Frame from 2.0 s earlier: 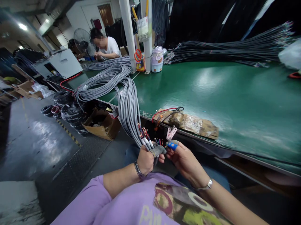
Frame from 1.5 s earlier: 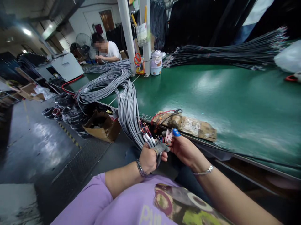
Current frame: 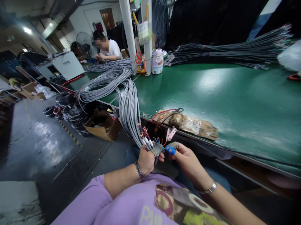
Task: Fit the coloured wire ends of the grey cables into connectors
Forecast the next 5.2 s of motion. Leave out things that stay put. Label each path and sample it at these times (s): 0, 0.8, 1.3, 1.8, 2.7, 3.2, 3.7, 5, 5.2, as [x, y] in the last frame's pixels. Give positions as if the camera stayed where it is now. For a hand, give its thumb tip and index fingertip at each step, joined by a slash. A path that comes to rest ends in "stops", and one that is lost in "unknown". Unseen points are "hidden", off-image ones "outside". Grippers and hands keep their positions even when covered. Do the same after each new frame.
left hand: [164, 144]/[160, 149] [170, 142]/[166, 146] [165, 143]/[161, 148] [167, 141]/[165, 146] [164, 146]/[162, 152] [167, 155]/[167, 153] [165, 147]/[166, 145] [165, 152]/[167, 151] [168, 153]/[169, 149]
right hand: [167, 148]/[169, 152] [175, 127]/[168, 135] [173, 129]/[168, 133] unknown

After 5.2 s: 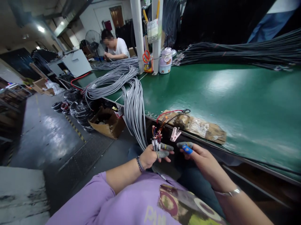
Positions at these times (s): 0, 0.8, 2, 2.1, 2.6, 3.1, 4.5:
left hand: [171, 154]/[172, 150] [164, 149]/[166, 144] [167, 148]/[165, 154] [167, 149]/[165, 154] [171, 156]/[165, 161] [166, 147]/[163, 152] [166, 150]/[162, 155]
right hand: [181, 148]/[178, 146] [163, 156]/[168, 157] [170, 147]/[170, 151] [169, 147]/[170, 151] [166, 151]/[167, 154] [169, 150]/[171, 154] [168, 148]/[168, 150]

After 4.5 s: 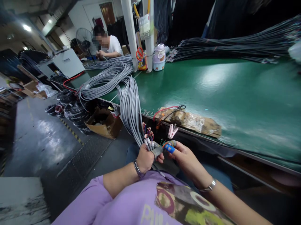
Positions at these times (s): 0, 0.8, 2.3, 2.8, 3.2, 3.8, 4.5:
left hand: [164, 147]/[161, 153] [162, 143]/[159, 147] [175, 141]/[169, 146] [171, 144]/[165, 149] [172, 141]/[167, 145] [169, 146]/[164, 151] [171, 142]/[168, 148]
right hand: [166, 146]/[166, 148] [177, 138]/[171, 145] [177, 125]/[167, 132] [176, 127]/[169, 132] [176, 124]/[169, 132] [177, 128]/[171, 131] [177, 124]/[168, 130]

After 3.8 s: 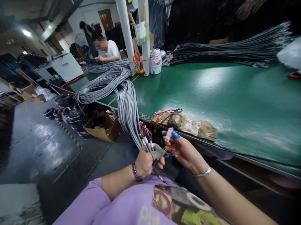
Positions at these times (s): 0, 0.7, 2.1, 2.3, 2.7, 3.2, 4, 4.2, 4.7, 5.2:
left hand: [166, 150]/[161, 155] [168, 147]/[165, 152] [168, 152]/[165, 158] [165, 150]/[163, 157] [170, 147]/[166, 151] [173, 147]/[168, 152] [168, 145]/[165, 151] [170, 145]/[166, 151] [164, 149]/[161, 154] [165, 143]/[163, 149]
right hand: [174, 132]/[168, 135] [173, 128]/[166, 134] [165, 150]/[167, 153] [168, 148]/[168, 150] [174, 129]/[168, 138] [173, 128]/[166, 135] unknown

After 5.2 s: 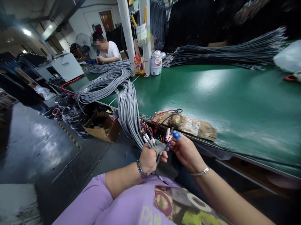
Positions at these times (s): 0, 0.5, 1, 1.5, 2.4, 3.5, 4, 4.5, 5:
left hand: [166, 143]/[164, 148] [166, 143]/[164, 149] [169, 154]/[165, 159] [165, 151]/[165, 156] [164, 148]/[163, 155] [163, 147]/[161, 153] [161, 146]/[160, 152] [169, 142]/[166, 147] [169, 143]/[167, 149]
right hand: [174, 132]/[172, 138] [175, 128]/[167, 134] [167, 149]/[167, 153] [169, 147]/[169, 145] [165, 147]/[167, 151] [165, 147]/[168, 151] [174, 140]/[174, 145] [176, 131]/[173, 140] unknown

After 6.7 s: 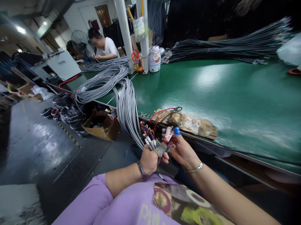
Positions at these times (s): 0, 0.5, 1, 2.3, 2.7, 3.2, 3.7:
left hand: [167, 144]/[165, 149] [163, 142]/[162, 148] [164, 140]/[162, 146] [168, 153]/[165, 160] [163, 145]/[163, 151] [167, 142]/[167, 148] [169, 143]/[167, 150]
right hand: [177, 128]/[167, 132] [175, 129]/[167, 133] [175, 128]/[166, 132] [165, 145]/[164, 149] [179, 140]/[170, 144] [176, 130]/[170, 138] [176, 128]/[162, 135]

